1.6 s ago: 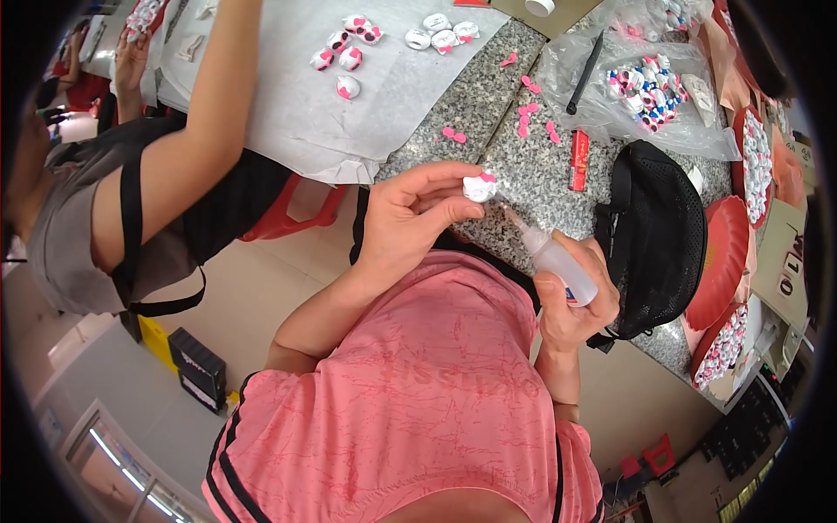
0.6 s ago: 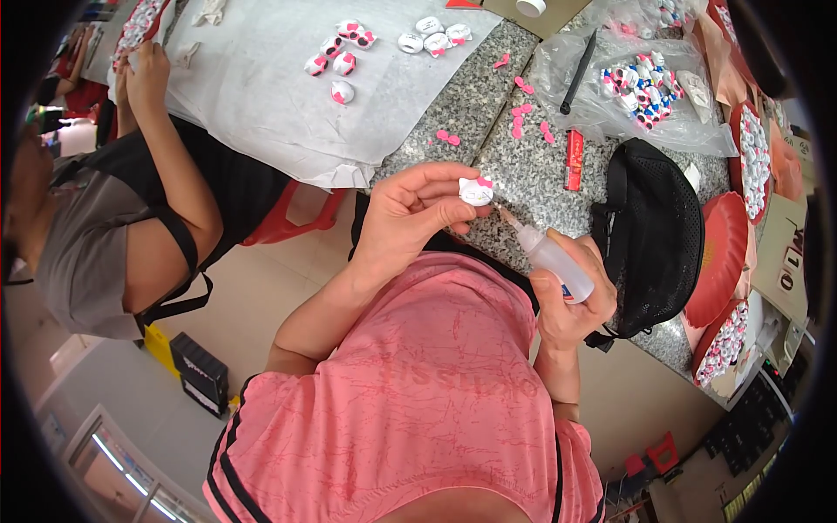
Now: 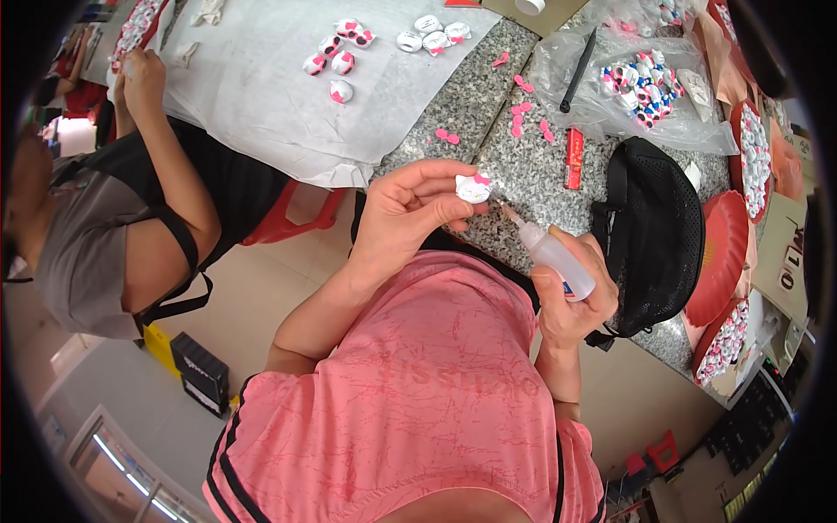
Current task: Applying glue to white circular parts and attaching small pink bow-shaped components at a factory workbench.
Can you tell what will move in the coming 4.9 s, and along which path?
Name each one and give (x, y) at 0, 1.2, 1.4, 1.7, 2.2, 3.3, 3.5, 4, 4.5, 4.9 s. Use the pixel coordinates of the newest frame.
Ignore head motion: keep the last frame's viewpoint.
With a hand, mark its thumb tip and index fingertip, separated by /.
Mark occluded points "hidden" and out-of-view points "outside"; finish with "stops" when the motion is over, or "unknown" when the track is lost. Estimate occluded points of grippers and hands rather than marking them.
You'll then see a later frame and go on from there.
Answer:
right hand: (526, 266)/(558, 229) (512, 277)/(551, 236) (511, 276)/(552, 236) (518, 275)/(559, 234) (516, 272)/(559, 231) (520, 266)/(557, 229) (516, 267)/(557, 228) (527, 267)/(559, 229) (520, 270)/(558, 232) unknown

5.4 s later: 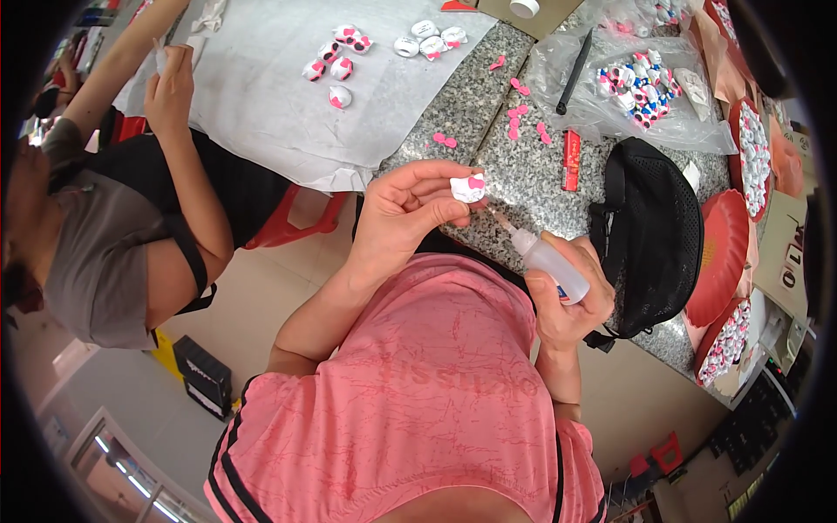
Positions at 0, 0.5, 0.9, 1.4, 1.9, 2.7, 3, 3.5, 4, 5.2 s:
white toy head with pink bow: (468, 188) (469, 188) (469, 189) (468, 190) (471, 190) (466, 196) (479, 210) (499, 246) (488, 283) (684, 115)
translucent glue bottle: (551, 265) (555, 263) (550, 264) (549, 265) (556, 262) (542, 193) stops
left hand: (463, 204)/(467, 171) (465, 204)/(467, 171) (465, 203)/(471, 171) (464, 204)/(469, 172) (466, 204)/(471, 172) (464, 207)/(471, 165) (474, 224)/(483, 181) (487, 256)/(506, 217) (475, 295)/(517, 255) (456, 179)/(463, 154)
right hand: (515, 273)/(552, 237) (519, 269)/(554, 234) (514, 273)/(551, 237) (513, 274)/(550, 237) (520, 270)/(556, 234) (528, 200)/(552, 181) (531, 231)/(561, 215) (496, 257)/(506, 232) (485, 290)/(490, 271) (680, 120)/(683, 110)

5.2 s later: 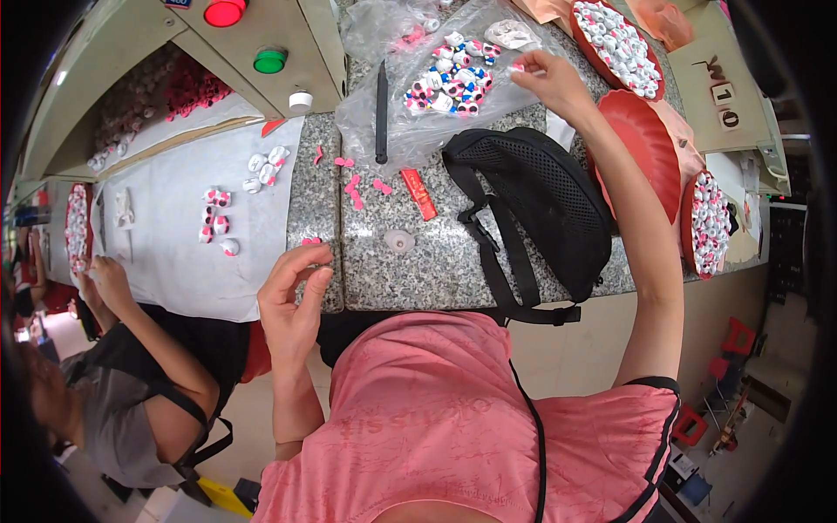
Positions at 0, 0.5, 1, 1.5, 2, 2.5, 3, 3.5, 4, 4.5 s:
white toy head with pink bow: (517, 68) (527, 81) (526, 96) (526, 96) (526, 96) (526, 96) (526, 96) (526, 96) hidden hidden
crumpled white tissue: (558, 128) (558, 128) (556, 119) (487, 340) (439, 357) (435, 350) (431, 342) (449, 317) (379, 339) (430, 313)
left hand: (328, 270)/(323, 248) (331, 254)/(324, 229) (333, 265)/(328, 242) (449, 336)/(450, 276) (447, 349)/(449, 296) (428, 345)/(434, 314) (403, 343)/(416, 330) (400, 321)/(399, 301) (344, 349)/(378, 337) (401, 314)/(379, 311)
right hand: (517, 74)/(517, 62) (531, 88)/(531, 74) (558, 131)/(557, 120) (513, 338)/(507, 312) (445, 357)/(435, 343) (439, 349)/(432, 347) (432, 336)/(429, 325) (457, 311)/(456, 298) (406, 335)/(404, 313) (444, 307)/(433, 295)

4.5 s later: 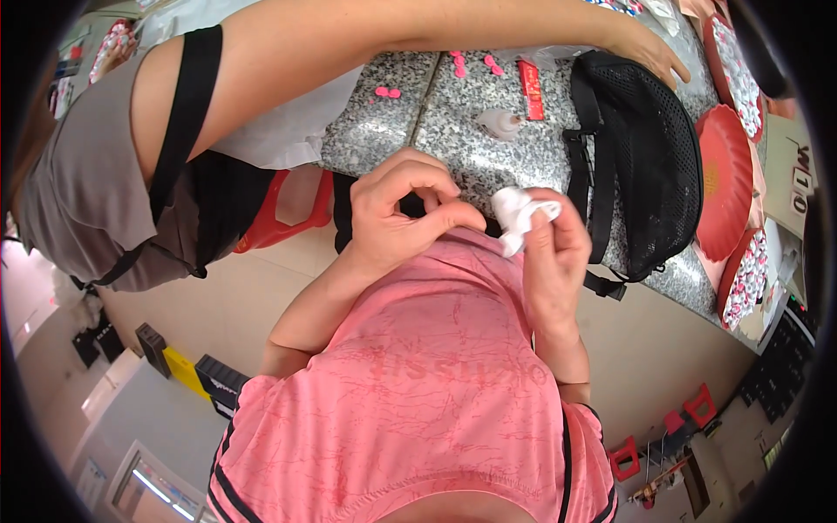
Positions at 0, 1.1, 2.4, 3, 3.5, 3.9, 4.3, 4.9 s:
crumpled white tissue: (519, 216) (505, 201) (464, 213) (464, 214) (486, 202) (486, 222) (500, 212) (496, 223)
left hand: (475, 208)/(452, 194) (460, 198)/(444, 207) (448, 209)/(422, 199) (458, 217)/(448, 189) (444, 187)/(459, 160) (456, 200)/(474, 185) (473, 199)/(475, 191) (471, 210)/(476, 197)
right hand: (531, 217)/(518, 200) (516, 192)/(510, 163) (474, 201)/(459, 186) (473, 209)/(451, 207) (482, 197)/(481, 176) (485, 219)/(481, 200) (508, 211)/(497, 187) (483, 223)/(483, 202)

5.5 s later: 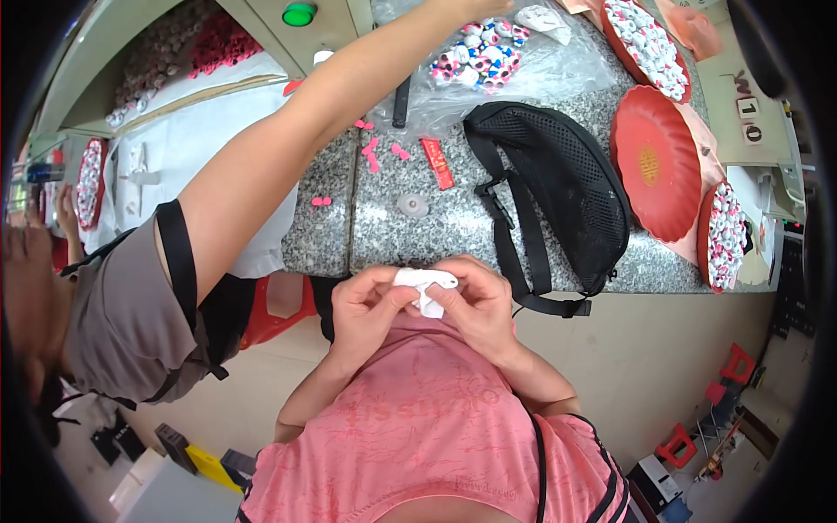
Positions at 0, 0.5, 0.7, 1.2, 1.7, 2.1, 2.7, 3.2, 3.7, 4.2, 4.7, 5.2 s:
crumpled white tissue: (425, 288) (435, 285) (461, 217) (460, 204) stops
left hand: (404, 287)/(410, 280) (419, 296)/(426, 288) (421, 283)/(427, 279) (407, 278)/(412, 273) (406, 273)/(412, 270) stops
right hand: (429, 293)/(430, 276) (446, 286)/(446, 267) (485, 249)/(489, 225) (538, 68)/(535, 53) (531, 73)/(531, 62) (530, 29)/(521, 22) (529, 32)/(512, 26) (482, 22)/(498, 26) outside outside outside outside

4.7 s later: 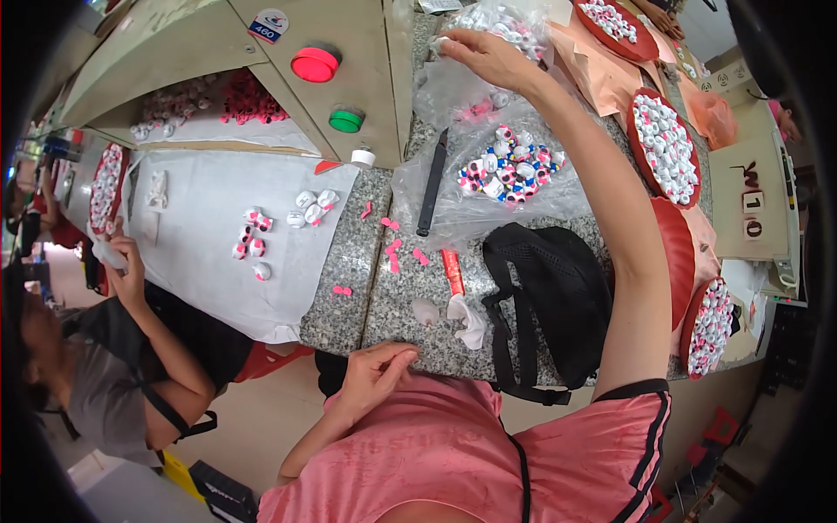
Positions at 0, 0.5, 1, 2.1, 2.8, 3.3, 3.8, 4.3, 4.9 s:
tiny pink sunglasses piece: (343, 290) (343, 290) (343, 290) (343, 290) (343, 290) (343, 290) (344, 289) (347, 291) (325, 282)
clear plastic bag of toy heads: (492, 42) (492, 42) (502, 33) (492, 42) (482, 77) stops
small white toy head: (441, 46) (485, 75) (510, 63) hidden hidden hidden hidden hidden hidden
left hand: (412, 355)/(419, 352) (410, 358)/(416, 352) (508, 97)/(501, 88) (463, 105)/(460, 105) (490, 149)/(476, 115) (342, 352)/(344, 339) (335, 294)/(336, 281) (333, 293)/(342, 279) (322, 286)/(329, 270)
right hand: (450, 47)/(449, 44) (487, 89)/(483, 78) (517, 75)/(511, 54) (530, 54)/(532, 45) (536, 114)/(533, 96) (453, 365)/(464, 337) (425, 305)/(434, 285) stops

